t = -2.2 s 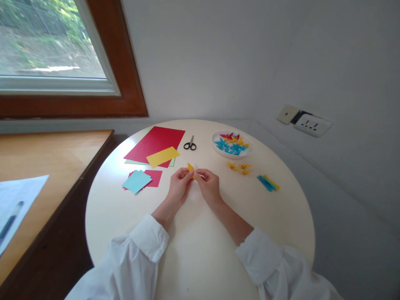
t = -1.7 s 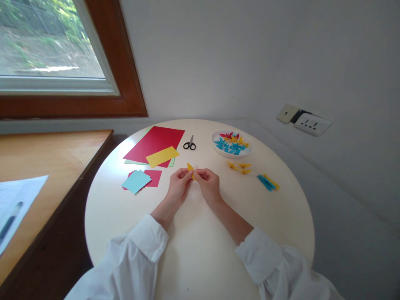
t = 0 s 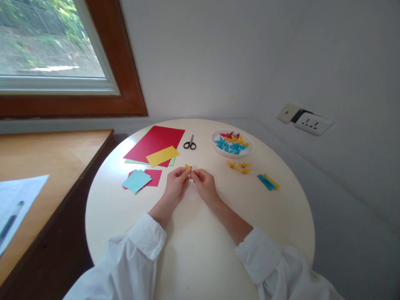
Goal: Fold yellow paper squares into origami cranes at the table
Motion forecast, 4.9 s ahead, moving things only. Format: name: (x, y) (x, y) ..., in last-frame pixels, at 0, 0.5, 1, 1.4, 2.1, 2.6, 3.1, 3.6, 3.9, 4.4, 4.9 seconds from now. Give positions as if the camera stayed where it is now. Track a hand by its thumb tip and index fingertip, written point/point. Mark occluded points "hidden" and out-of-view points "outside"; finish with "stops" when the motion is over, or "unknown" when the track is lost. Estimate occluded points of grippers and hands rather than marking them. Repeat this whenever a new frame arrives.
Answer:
left hand: (193, 169)/(192, 171) (194, 169)/(191, 175) (186, 166)/(186, 173) (190, 166)/(186, 178) (193, 168)/(187, 180) (197, 171)/(194, 182) (198, 172)/(194, 182) (197, 173)/(194, 181) (197, 173)/(195, 181) (194, 171)/(196, 175) (194, 172)/(193, 174)
right hand: (190, 173)/(190, 176) (191, 173)/(191, 176) (189, 174)/(190, 178) (189, 175)/(190, 179) (190, 174)/(193, 182) (196, 168)/(199, 179) (196, 169)/(200, 181) (199, 168)/(204, 180) (202, 166)/(205, 178) (195, 169)/(195, 174) (194, 172)/(196, 177)

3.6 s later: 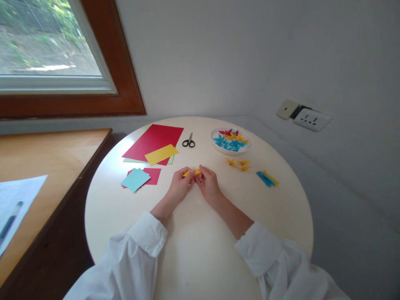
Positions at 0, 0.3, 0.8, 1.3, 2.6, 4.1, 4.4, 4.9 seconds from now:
left hand: (196, 171)/(194, 179) (196, 170)/(194, 179) (194, 169)/(195, 173) (193, 169)/(193, 171) (189, 167)/(184, 164) (192, 172)/(190, 171) stops
right hand: (198, 165)/(203, 178) (201, 164)/(204, 176) (194, 167)/(194, 172) (193, 169)/(195, 174) (192, 171)/(190, 166) (191, 172)/(191, 171) stops

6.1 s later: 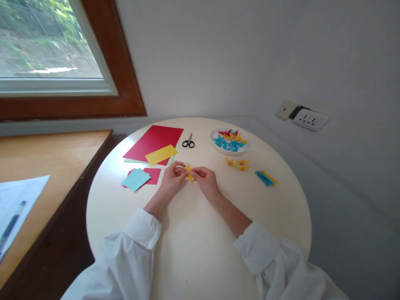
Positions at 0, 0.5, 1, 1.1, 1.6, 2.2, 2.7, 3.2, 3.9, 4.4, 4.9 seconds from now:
left hand: (192, 172)/(186, 168) (191, 171)/(190, 171) (188, 169)/(186, 170) (188, 169)/(186, 171) (188, 168)/(187, 171) (186, 166)/(185, 169) (186, 168)/(184, 162) (187, 174)/(194, 170) (189, 170)/(191, 169) (189, 175)/(190, 173) (190, 175)/(192, 171)

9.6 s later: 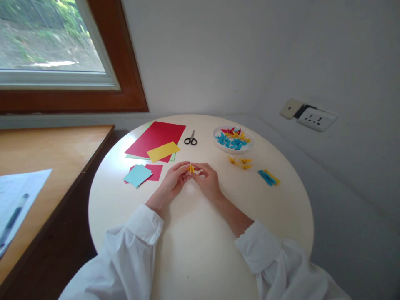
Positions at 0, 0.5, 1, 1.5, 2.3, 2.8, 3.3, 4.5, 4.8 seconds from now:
right hand: (190, 172)/(189, 165) (193, 168)/(192, 166) (194, 167)/(193, 166) (194, 167)/(193, 168) (194, 168)/(193, 170) stops

